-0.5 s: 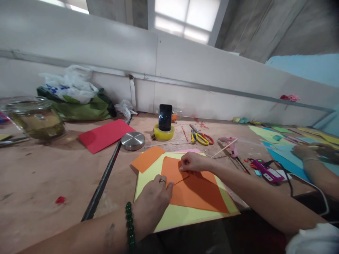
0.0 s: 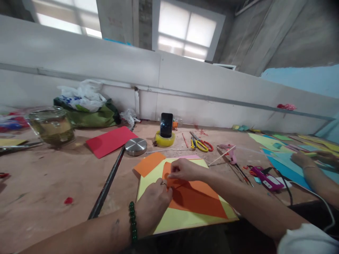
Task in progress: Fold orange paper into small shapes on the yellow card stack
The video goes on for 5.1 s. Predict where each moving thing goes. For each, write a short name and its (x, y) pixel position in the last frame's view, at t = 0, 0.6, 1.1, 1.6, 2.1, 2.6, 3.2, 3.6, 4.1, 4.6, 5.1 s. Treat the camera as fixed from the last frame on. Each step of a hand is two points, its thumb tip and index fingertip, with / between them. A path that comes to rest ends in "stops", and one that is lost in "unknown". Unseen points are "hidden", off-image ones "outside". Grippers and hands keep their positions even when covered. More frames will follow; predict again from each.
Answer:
small creased orange paper: (174, 181) (173, 184) (177, 179) (179, 182) (177, 179) (177, 179) (174, 179) (177, 177) (174, 174) (171, 176) (170, 178)
left hand: (163, 195)/(166, 195) (172, 192)/(166, 187) (170, 181)/(168, 191) (166, 183)/(174, 182) (171, 197)/(174, 198) (165, 197)/(165, 208) (163, 198)/(162, 210) (162, 200)/(162, 211) (163, 186)/(167, 189) (171, 178)/(169, 159) (171, 182)/(169, 156)
right hand: (170, 178)/(175, 176) (179, 185)/(179, 173) (182, 183)/(177, 173) (180, 189)/(175, 174) (176, 187)/(176, 172) (183, 186)/(179, 170) (175, 191)/(177, 170) (188, 182)/(185, 165) (178, 172)/(179, 177) (176, 180)/(170, 167) (175, 176)/(171, 161)

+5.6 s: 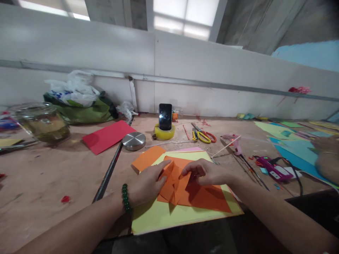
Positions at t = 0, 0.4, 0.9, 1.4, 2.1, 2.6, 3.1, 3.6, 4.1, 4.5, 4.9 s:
small creased orange paper: (173, 183) (173, 181) (174, 173) (173, 171) (175, 172) (173, 170) (167, 158) (172, 153) (173, 158) (171, 152) (174, 162)
left hand: (165, 176)/(172, 162) (166, 177)/(179, 170) (167, 184)/(174, 188) (167, 181)/(167, 185) (165, 186)/(159, 195) (164, 177)/(161, 186) (177, 171)/(175, 163) (173, 155)/(174, 154) (170, 153)/(169, 158) (166, 150)/(165, 157) (166, 154)/(163, 162)
right hand: (196, 184)/(183, 178) (179, 178)/(180, 178) (180, 177)/(182, 177) (180, 175)/(183, 167) (188, 176)/(184, 157) (180, 165)/(181, 166) (178, 169)/(177, 172) (180, 155)/(178, 154) (182, 153)/(183, 155) (186, 150)/(190, 154) (185, 148)/(180, 144)

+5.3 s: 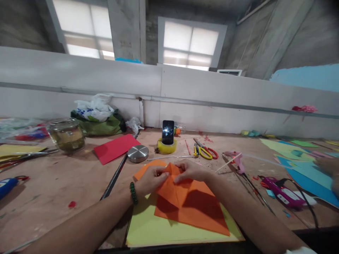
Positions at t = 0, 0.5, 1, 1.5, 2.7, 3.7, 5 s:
small creased orange paper: (173, 184) (169, 174) (171, 160) (167, 181) (165, 181) (166, 187) (174, 171)
left hand: (171, 174)/(170, 178) (165, 168)/(165, 171) (161, 154)/(157, 154) (164, 178)/(157, 177) (158, 178)/(160, 176) (162, 179)/(156, 186) (168, 179)/(174, 169)
right hand: (172, 184)/(169, 177) (169, 176)/(167, 167) (172, 164)/(171, 162) (173, 165)/(173, 159) (169, 173)/(168, 173) (171, 177)/(170, 176) (177, 169)/(174, 160)

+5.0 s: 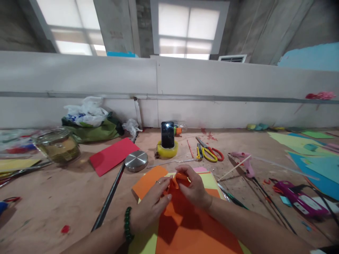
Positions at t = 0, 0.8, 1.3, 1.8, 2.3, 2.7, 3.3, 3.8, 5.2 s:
small creased orange paper: (176, 183) (170, 185) (172, 183) (172, 195) (173, 202) (173, 206) (173, 198) (173, 200) (168, 188)
left hand: (170, 194)/(176, 180) (166, 186)/(161, 183) (165, 177)/(161, 180) (165, 186)/(166, 189) (165, 193)/(171, 189) (168, 197)/(169, 197) (167, 189)/(169, 191) (168, 192)/(170, 191) (161, 182)/(165, 179)
right hand: (179, 181)/(175, 171) (177, 181)/(176, 168) (180, 172)/(182, 161) (178, 179)/(176, 170) (173, 185)/(171, 178) (173, 185)/(173, 171) (172, 188)/(167, 173) (168, 192)/(166, 176) (171, 182)/(173, 178)

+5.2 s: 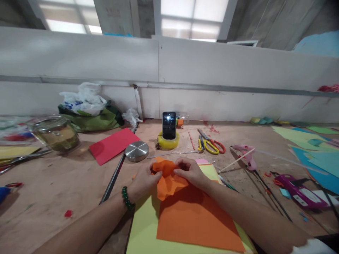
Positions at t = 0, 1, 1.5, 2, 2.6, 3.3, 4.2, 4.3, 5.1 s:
small creased orange paper: (168, 179) (169, 187) (167, 184) (169, 183) (170, 184) (167, 189) (172, 186) stops
left hand: (162, 173)/(165, 170) (163, 179)/(167, 181) (162, 175)/(164, 177) (165, 175)/(166, 178) (164, 178)/(162, 181) (160, 174)/(169, 172) (169, 197)/(171, 186) (170, 196)/(171, 185) (170, 189)/(174, 178)
right hand: (172, 172)/(174, 168) (169, 177)/(171, 175) (174, 173)/(173, 174) (174, 178)/(171, 176) (172, 177)/(171, 174) (175, 180)/(172, 182) (182, 181)/(183, 184) (182, 181)/(182, 186) (178, 186)/(174, 188)

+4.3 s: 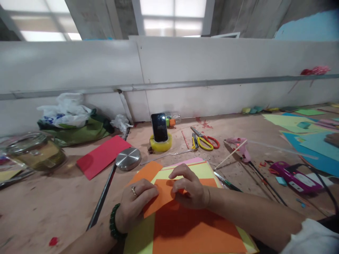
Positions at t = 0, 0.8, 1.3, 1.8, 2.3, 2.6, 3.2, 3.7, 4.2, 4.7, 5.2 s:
small creased orange paper: (162, 195) (162, 195) (162, 193) (166, 197) (167, 197) (165, 192) (165, 193) (165, 191) (161, 197) (164, 204) (164, 192)
left hand: (160, 208)/(161, 195) (159, 201)/(164, 186) (153, 186)/(163, 183) (153, 187)/(163, 185) (156, 189)/(164, 185) (151, 185)/(161, 180) (152, 184)/(161, 181) (156, 180)/(159, 171) (157, 183)/(158, 165) (156, 189)/(159, 162) (154, 181)/(156, 165)
right hand: (173, 188)/(174, 194) (170, 194)/(165, 196) (171, 187)/(160, 190) (172, 181)/(169, 185) (168, 182)/(169, 187) (168, 185)/(170, 187) (166, 182)/(164, 180) (166, 180)/(165, 183) (162, 178)/(161, 177) (164, 175)/(168, 180) (166, 185)/(166, 183)

